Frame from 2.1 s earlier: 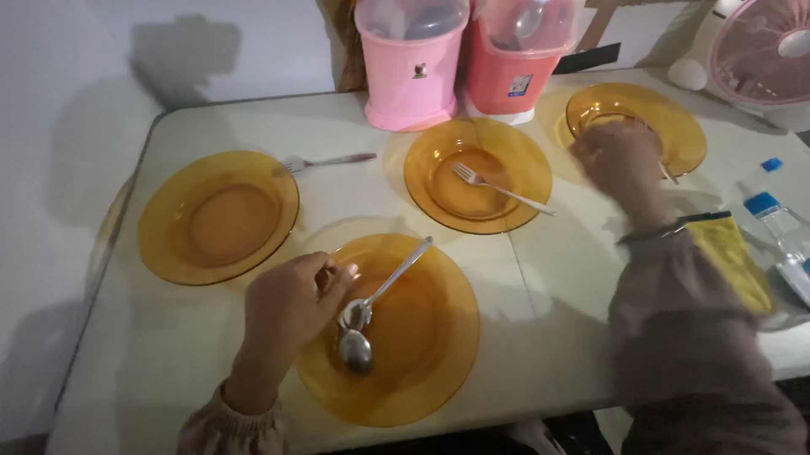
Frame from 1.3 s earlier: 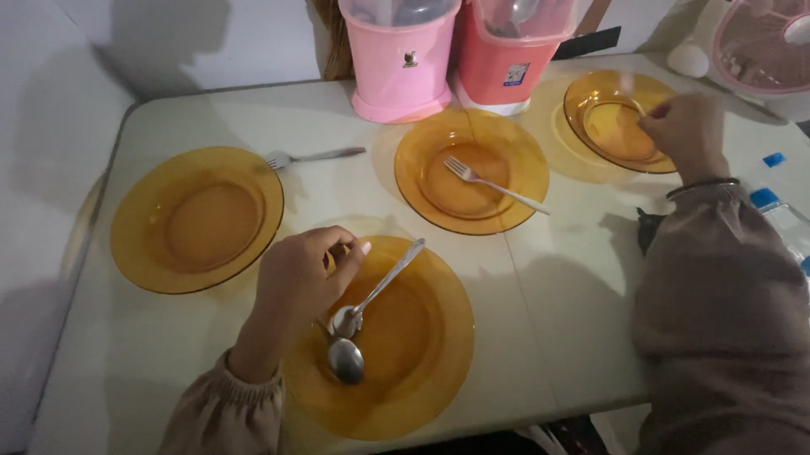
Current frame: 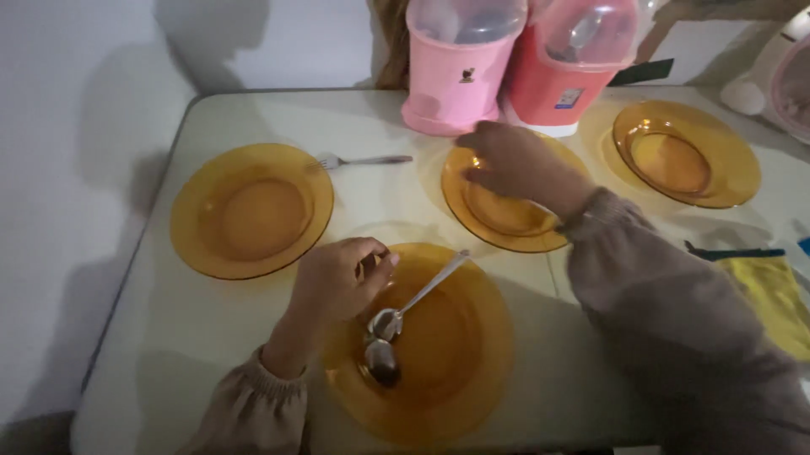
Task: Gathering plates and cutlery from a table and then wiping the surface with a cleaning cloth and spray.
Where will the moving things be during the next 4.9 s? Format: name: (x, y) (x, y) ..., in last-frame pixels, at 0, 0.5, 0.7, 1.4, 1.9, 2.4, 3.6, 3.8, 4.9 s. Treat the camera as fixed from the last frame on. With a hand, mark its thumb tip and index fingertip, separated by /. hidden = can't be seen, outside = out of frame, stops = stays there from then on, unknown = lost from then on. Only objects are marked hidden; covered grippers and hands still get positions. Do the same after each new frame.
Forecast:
metal fork: (364, 161) (356, 164) (352, 154) (475, 126) (529, 188) (526, 191) (552, 206) stops
metal spoon: (416, 297) (416, 297) (416, 297) (416, 297) (416, 297) (416, 297) (444, 272) (482, 253) (495, 287)
metal spoon: (376, 349) (376, 349) (376, 349) (376, 349) (376, 349) (376, 349) (382, 292) (380, 313) (483, 285)
left hand: (395, 258)/(385, 256) (390, 268)/(379, 269) (390, 269)/(379, 270) (387, 263)/(377, 260) (391, 267)/(382, 264) (390, 270)/(383, 265) (384, 356)/(388, 349) (361, 315)/(366, 303) (456, 294)/(452, 248)
right hand: (467, 173)/(464, 142) (378, 165)/(379, 163) (375, 158)/(376, 157) (499, 125)/(492, 124) (553, 195)/(552, 197) (554, 206)/(551, 207) (448, 293)/(426, 277) (477, 263)/(463, 249) (495, 298)/(482, 272)

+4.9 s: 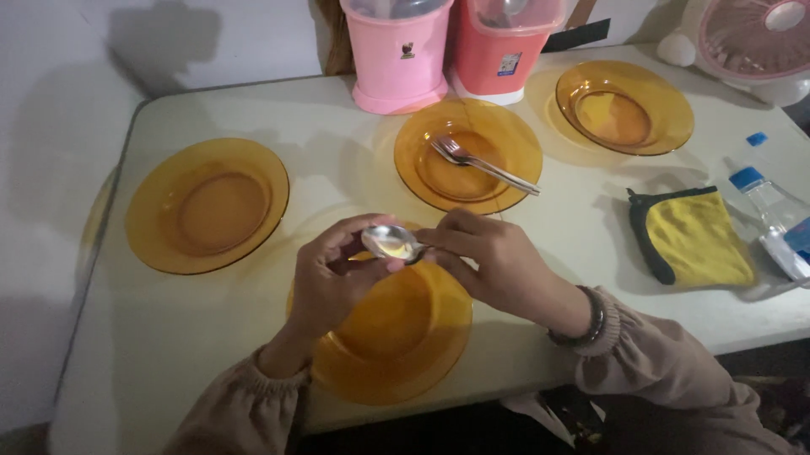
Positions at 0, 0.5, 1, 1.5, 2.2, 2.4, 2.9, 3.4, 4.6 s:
metal spoon: (424, 249) (454, 244) (500, 173) (482, 190) (511, 138) (513, 149) (498, 151) (490, 154) (487, 160)
metal spoon: (421, 252) (451, 246) (499, 175) (481, 191) (510, 140) (513, 150) (497, 152) (490, 154) (486, 160)
left hand: (395, 263)/(388, 219) (422, 249)/(417, 226) (419, 199)/(417, 178) (436, 159)/(438, 165) (460, 120)/(460, 123) (451, 171)/(455, 162) (463, 172)/(487, 139) (452, 185)/(453, 174) (453, 161)/(468, 148)
right hand: (431, 262)/(416, 237) (468, 254)/(464, 240) (503, 187)/(505, 179) (487, 202)/(480, 201) (525, 158)/(521, 145) (523, 160)/(518, 155) (508, 166)/(506, 165) (501, 167)/(499, 169) (501, 172)/(496, 169)

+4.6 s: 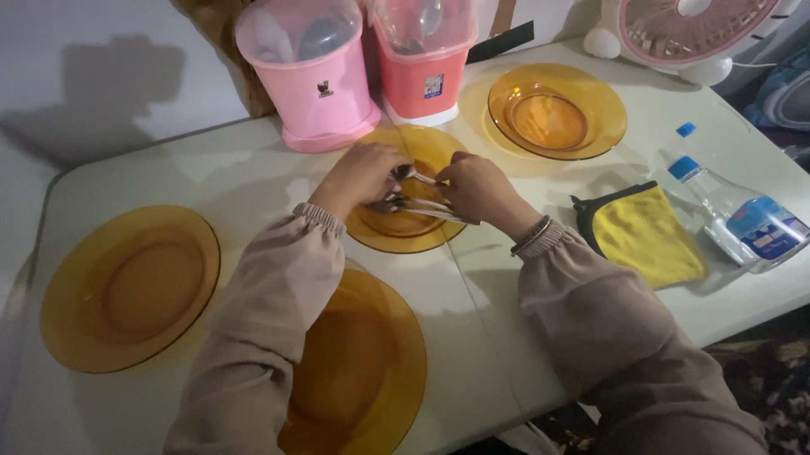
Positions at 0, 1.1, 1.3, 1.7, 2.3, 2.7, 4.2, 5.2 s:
metal spoon: (428, 179) (435, 185) stops
metal spoon: (428, 178) (439, 172) (455, 165) (446, 178) (445, 184) stops
left hand: (394, 186)/(406, 171) (393, 185)/(409, 160) (392, 177)/(405, 161) (392, 179)/(404, 165) (396, 180)/(409, 168) (395, 180)/(417, 158) (395, 186)/(406, 169) (390, 188)/(403, 175)
right hand: (444, 189)/(439, 186) (458, 178)/(459, 172) (475, 175)/(476, 170) (469, 183)/(465, 180) (479, 189)/(460, 185) (465, 202)/(458, 185) (466, 197)/(456, 187) (484, 210)/(463, 189)

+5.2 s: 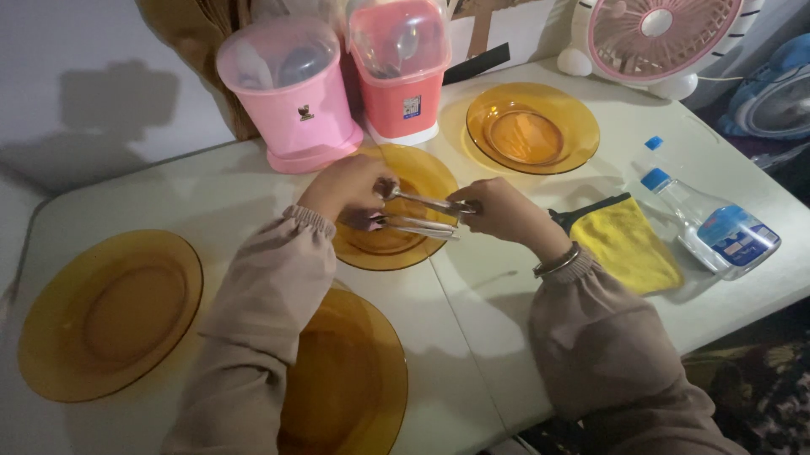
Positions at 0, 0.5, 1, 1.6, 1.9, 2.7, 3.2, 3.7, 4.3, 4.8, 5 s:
metal spoon: (425, 201) (415, 200) (413, 198) (416, 198) (418, 198) (420, 196) (412, 194) (404, 195) stops
metal spoon: (425, 200) (415, 199) (413, 196) (416, 196) (419, 188) (427, 175) (406, 190) (401, 193) stops
left hand: (376, 204)/(389, 191) (364, 200)/(375, 190) (364, 198)/(377, 185) (370, 193)/(384, 174) (370, 197)/(391, 172) (373, 203)/(381, 170) (373, 206)/(383, 182) (367, 205)/(381, 179) (367, 203)/(375, 181) stops
right hand: (468, 223)/(447, 203) (454, 215)/(436, 201) (446, 209)/(438, 201) (427, 197)/(428, 192) (436, 192)/(436, 186) (451, 181)/(455, 181) (428, 194)/(431, 192) (423, 199)/(427, 196) (424, 207)/(424, 197) stops

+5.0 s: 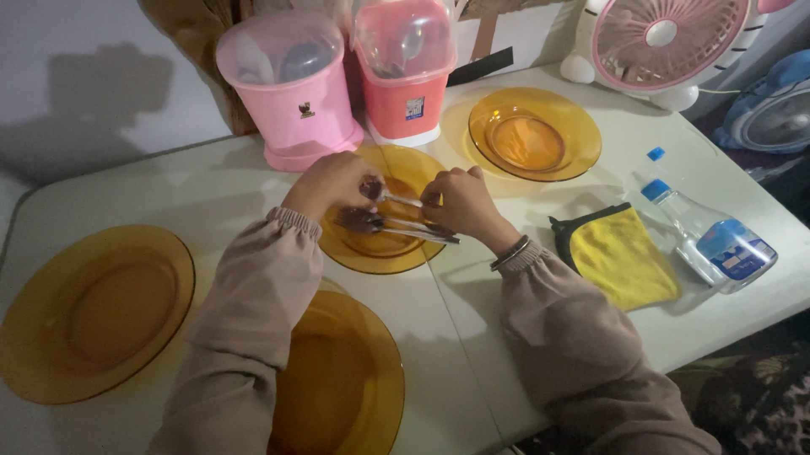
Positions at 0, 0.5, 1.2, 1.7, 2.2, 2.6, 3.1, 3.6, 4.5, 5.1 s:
metal fork: (401, 224) (401, 224) (392, 225) (396, 231) (405, 227) (410, 233) (405, 234) (400, 236) stops
left hand: (369, 209)/(377, 187) (373, 212)/(381, 185) (344, 210)/(350, 181) (349, 235)/(351, 205) (357, 252)/(372, 198) (362, 241)/(372, 210) (358, 241)/(362, 222) (359, 247)/(362, 223) (355, 249)/(360, 225) (369, 248)/(372, 219)
right hand: (426, 213)/(428, 208) (426, 210)/(425, 199) (407, 237)/(419, 232) (412, 234)/(417, 229) (420, 231)/(425, 228) (422, 236)/(431, 238) (425, 250)/(419, 229) (424, 247)/(415, 228) (422, 251)/(406, 238) (435, 249)/(401, 230)

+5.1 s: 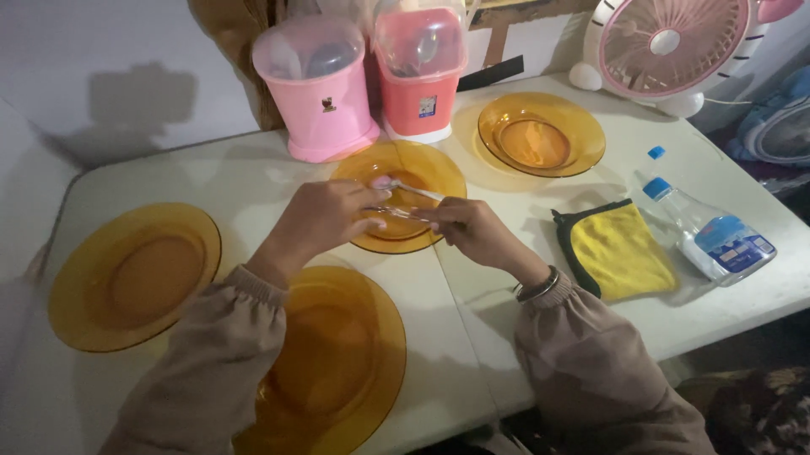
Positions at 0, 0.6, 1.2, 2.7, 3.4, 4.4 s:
metal fork: (402, 214) (404, 212) (421, 178) (415, 192) (418, 198) (418, 198)
metal fork: (402, 214) (404, 212) (421, 178) (415, 192) (418, 198) (418, 198)
metal fork: (402, 214) (404, 212) (421, 178) (415, 192) (418, 198) (418, 198)
amber glass plate: (542, 134) (542, 134) (542, 134) (542, 134) (542, 134) (567, 99)
left hand: (379, 224)/(383, 197) (371, 207)/(378, 201) (393, 188)/(393, 167) (385, 211)/(393, 177) (355, 187)/(340, 166) (20, 326)/outside
right hand: (441, 229)/(409, 210) (434, 225)/(421, 214) (455, 183)/(452, 177) (442, 189)/(436, 180) (503, 140)/(511, 119) (587, 144)/(572, 140)

